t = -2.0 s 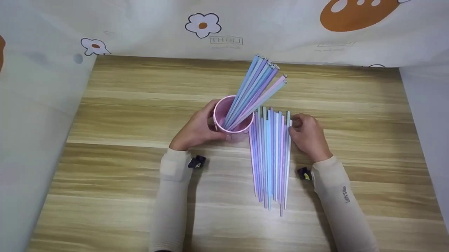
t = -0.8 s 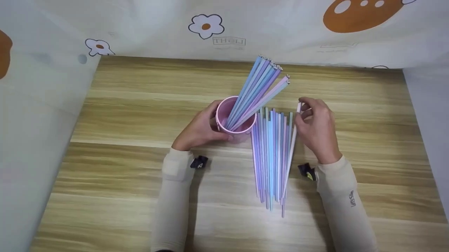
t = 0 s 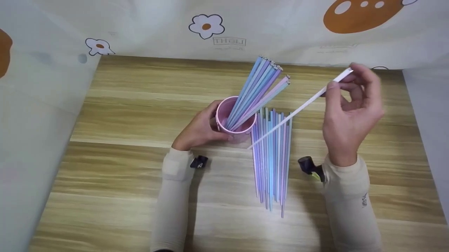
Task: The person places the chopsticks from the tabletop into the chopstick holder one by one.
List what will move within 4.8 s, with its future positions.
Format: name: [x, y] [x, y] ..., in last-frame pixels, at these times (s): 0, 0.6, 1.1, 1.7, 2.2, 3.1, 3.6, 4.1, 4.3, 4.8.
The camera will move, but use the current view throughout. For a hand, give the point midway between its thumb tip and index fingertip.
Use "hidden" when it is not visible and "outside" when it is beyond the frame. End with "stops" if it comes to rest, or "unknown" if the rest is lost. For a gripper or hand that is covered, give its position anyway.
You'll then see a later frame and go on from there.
white chopstick: [300, 109] [301, 93] [275, 102] [261, 107] stops
pale green chopstick: [288, 155] [288, 155] [288, 155] [288, 155] [288, 155] [288, 155] [291, 156] [293, 151] [295, 143] [302, 116]
right hand: [336, 76] [348, 69] [309, 77] [280, 89] [290, 98] [288, 118] [289, 122] [294, 117] [299, 108] [327, 86]

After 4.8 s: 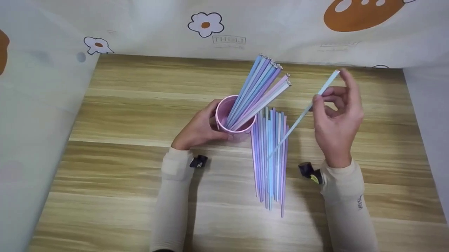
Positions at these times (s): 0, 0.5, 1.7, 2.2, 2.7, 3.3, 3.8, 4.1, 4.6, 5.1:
pale green chopstick: [302, 115] [321, 93] [266, 107] stops
purple chopstick: [285, 172] [285, 172] [285, 172] [285, 172] [285, 172] [285, 172] [285, 169] [289, 170] [293, 156] [293, 135]
right hand: [327, 85] [367, 75] [284, 92] [284, 98] [295, 103] [286, 124] [284, 130] [286, 130] [294, 114] [318, 96]

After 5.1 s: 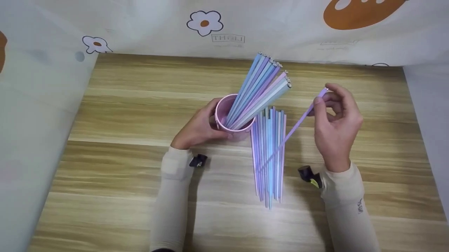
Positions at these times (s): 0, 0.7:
purple chopstick: [293, 131] [304, 104]
right hand: [317, 94] [360, 83]

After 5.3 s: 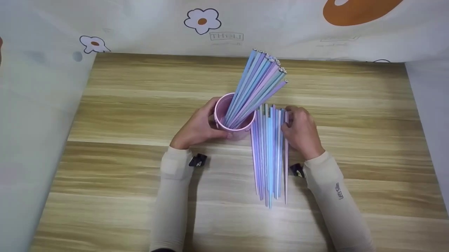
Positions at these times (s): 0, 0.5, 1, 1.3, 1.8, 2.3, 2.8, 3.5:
pink chopstick: [286, 158] [287, 138] [288, 120] [286, 114] [290, 94] [270, 100] [260, 102] [260, 102]
right hand: [284, 118] [293, 101] [309, 87] [313, 82] [340, 75] [301, 81] [283, 84] [283, 89]

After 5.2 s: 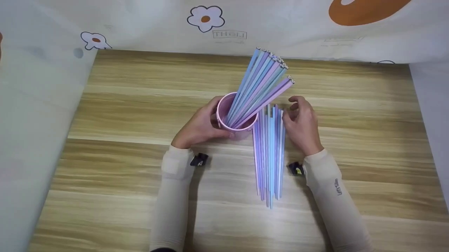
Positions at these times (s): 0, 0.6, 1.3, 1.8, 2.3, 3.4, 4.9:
blue chopstick: [283, 153] [283, 153] [285, 156] [286, 148] [292, 127] [303, 95] [267, 103]
right hand: [284, 108] [283, 114] [283, 118] [286, 109] [314, 93] [352, 73] [288, 84]

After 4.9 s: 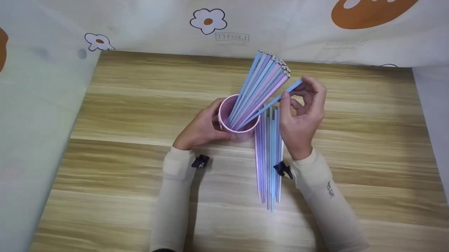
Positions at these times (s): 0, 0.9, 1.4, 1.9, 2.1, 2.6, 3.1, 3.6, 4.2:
white chopstick: [282, 157] [282, 157] [282, 157] [282, 157] [282, 157] [282, 158] [284, 159] [289, 145] [296, 122]
right hand: [290, 87] [299, 91] [295, 100] [288, 109] [283, 115] [281, 120] [283, 122] [295, 106] [324, 86]

